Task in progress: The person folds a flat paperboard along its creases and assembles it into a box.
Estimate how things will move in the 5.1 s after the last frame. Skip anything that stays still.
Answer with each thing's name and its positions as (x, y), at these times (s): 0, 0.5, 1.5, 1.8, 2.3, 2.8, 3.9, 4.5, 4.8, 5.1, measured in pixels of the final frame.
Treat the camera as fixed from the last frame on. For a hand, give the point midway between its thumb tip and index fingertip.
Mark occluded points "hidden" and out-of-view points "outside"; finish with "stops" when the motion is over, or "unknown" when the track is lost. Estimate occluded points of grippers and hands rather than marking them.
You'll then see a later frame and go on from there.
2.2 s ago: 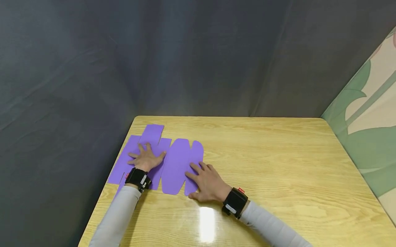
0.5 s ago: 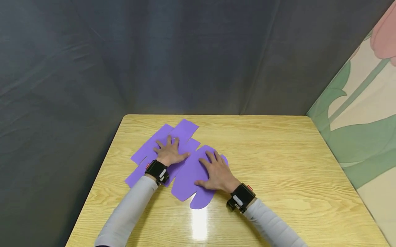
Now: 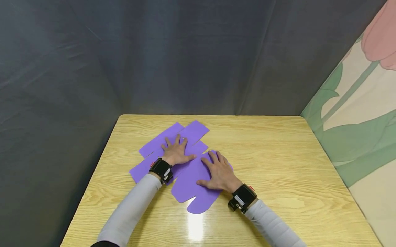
purple paperboard box blank: (183, 165) (189, 165) (196, 166) (199, 166) (201, 165) (204, 165) (210, 165) stops
left hand: (196, 147) (203, 147) (206, 159) (210, 162) (213, 163) (216, 164) unknown
right hand: (204, 170) (207, 170) (213, 171) (215, 171) (216, 172) (219, 172) (220, 178) (221, 178) (222, 165) (217, 142)

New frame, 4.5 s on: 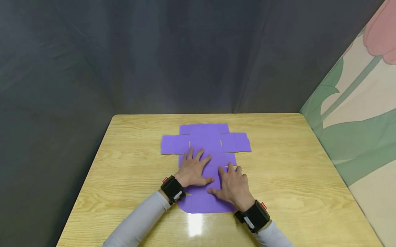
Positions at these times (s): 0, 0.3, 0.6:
right hand: (219, 180) (220, 166) (214, 142)

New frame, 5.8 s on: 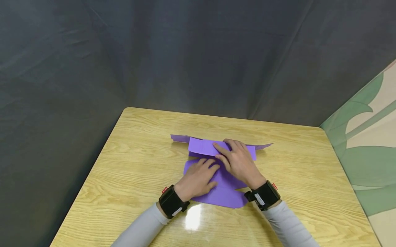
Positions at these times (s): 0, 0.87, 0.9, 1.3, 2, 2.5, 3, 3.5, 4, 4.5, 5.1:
left hand: (222, 172) (205, 151) (206, 151) (206, 151) (207, 149) (206, 150) (206, 149) (196, 150) (194, 149) (194, 150) (199, 149)
right hand: (219, 151) (220, 150) (220, 150) (220, 149) (215, 148) (209, 146) stops

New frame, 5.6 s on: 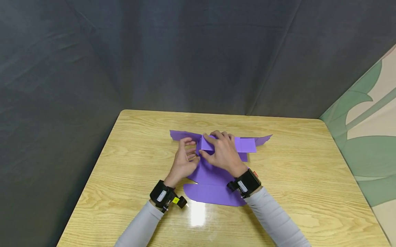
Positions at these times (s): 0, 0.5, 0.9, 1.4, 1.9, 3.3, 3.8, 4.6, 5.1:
left hand: (200, 148) (203, 149) (203, 149) (203, 150) (203, 150) (186, 139) (189, 144) (199, 149) (201, 149)

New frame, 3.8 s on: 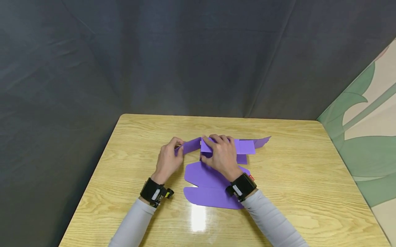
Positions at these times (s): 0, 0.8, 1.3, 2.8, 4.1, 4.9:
left hand: (188, 146) (198, 151) (200, 151) (205, 154) (205, 153) (212, 149)

